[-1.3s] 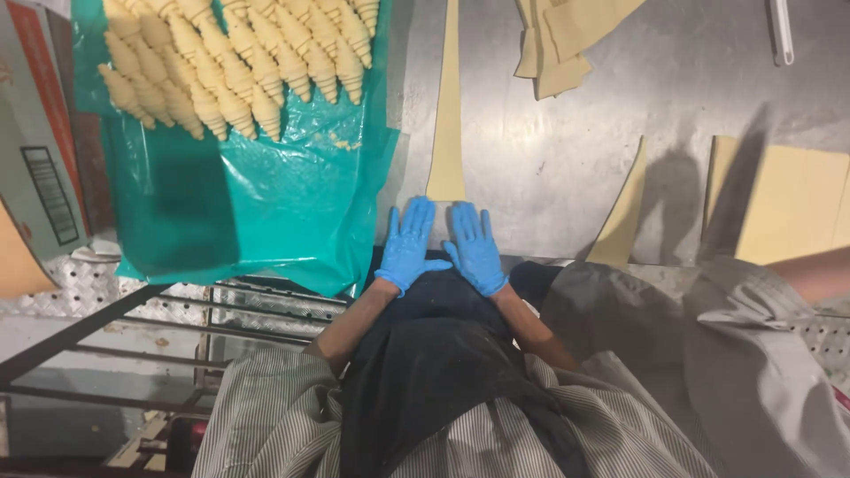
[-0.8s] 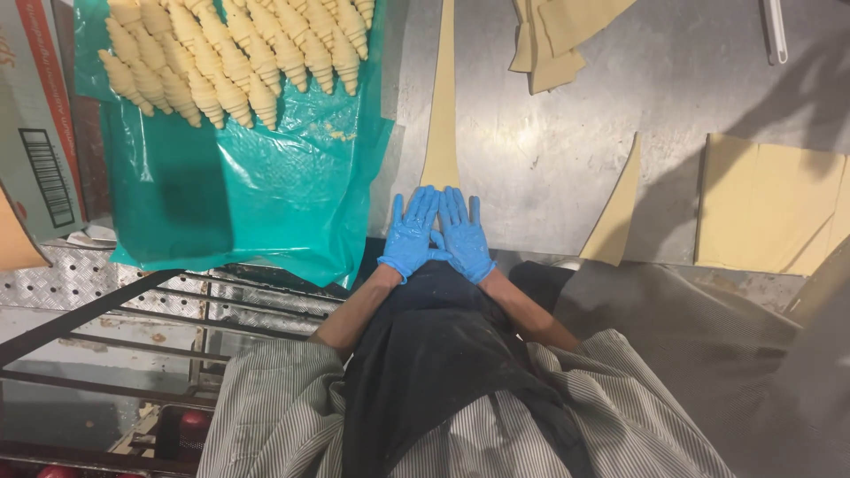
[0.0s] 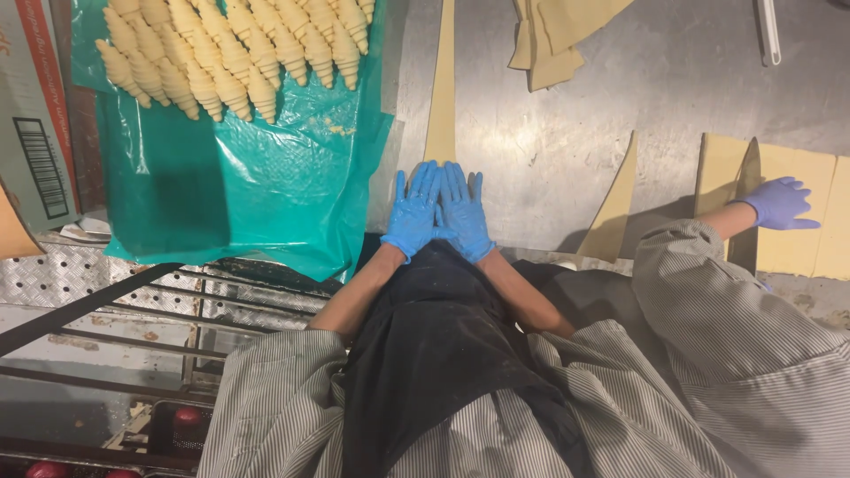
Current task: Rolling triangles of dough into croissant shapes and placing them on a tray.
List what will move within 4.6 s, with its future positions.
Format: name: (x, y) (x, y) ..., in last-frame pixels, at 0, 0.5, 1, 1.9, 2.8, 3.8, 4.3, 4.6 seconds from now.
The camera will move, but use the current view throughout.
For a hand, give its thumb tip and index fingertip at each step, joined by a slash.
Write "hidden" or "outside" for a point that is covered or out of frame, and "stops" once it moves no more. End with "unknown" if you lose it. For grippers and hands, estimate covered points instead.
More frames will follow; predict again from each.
pale croissant dough piece: (441, 133) (439, 129) (441, 132) (448, 131) (450, 123) (477, 148) (501, 183) (504, 189)
left hand: (457, 234)/(436, 170) (455, 229)/(437, 165) (455, 211)/(439, 153) (440, 166)/(445, 151) (443, 150)/(451, 128) (461, 152)/(470, 118) (487, 200)/(500, 155) (490, 204)/(501, 158)
right hand: (437, 206)/(443, 170) (435, 203)/(443, 165) (445, 181)/(446, 155) (448, 168)/(447, 151) (453, 151)/(456, 131) (481, 166)/(474, 78) (503, 208)/(494, 112) (508, 211)/(498, 115)

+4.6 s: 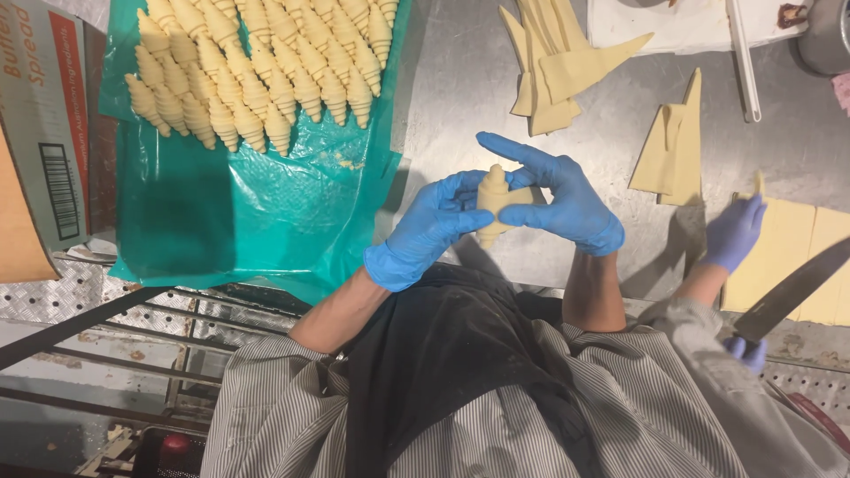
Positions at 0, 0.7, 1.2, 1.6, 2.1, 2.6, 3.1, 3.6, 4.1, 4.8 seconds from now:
left hand: (484, 217)/(494, 177) (483, 215)/(497, 182) (487, 217)/(501, 185) (488, 222)/(500, 188) (489, 221)/(501, 187) stops
right hand: (501, 221)/(491, 137) (508, 223)/(499, 144) (510, 228)/(502, 146) (512, 231)/(501, 150) (512, 228)/(506, 146) (514, 228)/(510, 146) (518, 229)/(515, 147) (520, 228)/(520, 146) (520, 228)/(519, 146) (523, 228)/(527, 145)

